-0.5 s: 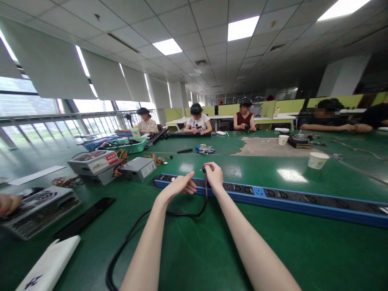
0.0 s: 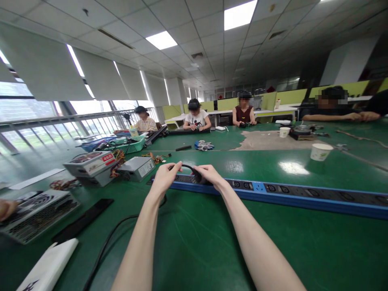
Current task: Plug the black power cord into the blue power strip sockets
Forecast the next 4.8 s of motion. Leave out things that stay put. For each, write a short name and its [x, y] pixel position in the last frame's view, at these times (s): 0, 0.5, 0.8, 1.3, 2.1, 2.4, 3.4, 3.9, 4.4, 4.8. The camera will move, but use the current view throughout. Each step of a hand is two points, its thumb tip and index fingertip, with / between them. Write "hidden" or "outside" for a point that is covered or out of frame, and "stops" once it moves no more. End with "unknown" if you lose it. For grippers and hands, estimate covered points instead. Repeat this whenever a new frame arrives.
black power cord: [133, 217] [139, 210] [146, 205] [148, 205] [148, 204] [149, 203] [151, 205] [155, 203] [189, 203] [201, 221]
left hand: [182, 162]/[181, 172] [179, 175]/[175, 171] [179, 183]/[178, 173] [179, 185]/[181, 176] [180, 186]/[182, 177] [183, 186]/[186, 178] [185, 186]/[187, 179] [188, 183]/[191, 178] [203, 187]/[204, 191] [221, 210]/[222, 219]
right hand: [195, 166]/[193, 174] [194, 167]/[192, 172] [192, 168]/[193, 174] [190, 167]/[195, 174] [192, 163]/[195, 168] [195, 167]/[199, 172] [196, 173]/[203, 176] [212, 166]/[213, 171] [256, 166]/[252, 163] [257, 163]/[256, 161]

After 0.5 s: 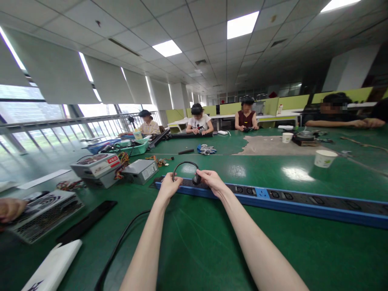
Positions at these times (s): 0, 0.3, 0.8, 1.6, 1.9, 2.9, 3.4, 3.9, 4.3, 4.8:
black power cord: [142, 213] [150, 208] [151, 208] [151, 207] [152, 206] [154, 208] [158, 207] [192, 207] [204, 225] [178, 213]
left hand: [182, 178]/[178, 175] [182, 187]/[181, 177] [182, 189]/[184, 180] [183, 189]/[185, 181] [185, 190]/[188, 182] [188, 190]/[189, 183] [190, 187]/[193, 182] [206, 191]/[207, 196] [224, 215]/[225, 224] [219, 189]/[220, 182]
right hand: [197, 171]/[196, 176] [195, 172]/[196, 178] [193, 171]/[197, 178] [195, 167]/[198, 172] [198, 171]/[202, 176] [199, 177]/[205, 180] [215, 171]/[216, 175] [259, 172]/[255, 168] [260, 168]/[259, 166] [237, 182]/[237, 179]

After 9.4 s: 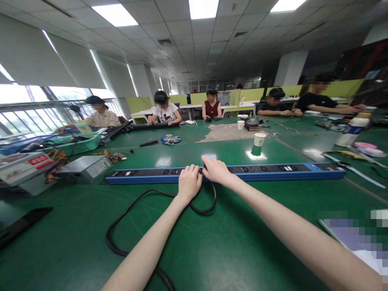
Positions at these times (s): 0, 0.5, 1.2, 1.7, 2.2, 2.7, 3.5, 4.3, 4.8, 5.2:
black power cord: [155, 190] [151, 189] [151, 188] [152, 189] [153, 189] [151, 189] [166, 191] [167, 190] stops
right hand: [205, 168]/[204, 163] [208, 168]/[208, 164] [206, 169]/[206, 163] [207, 168]/[207, 164] [207, 168]/[207, 162] [208, 164]/[209, 162] [240, 154]/[243, 153] [236, 165]/[237, 162] [235, 167]/[237, 164] [250, 146]/[253, 145]

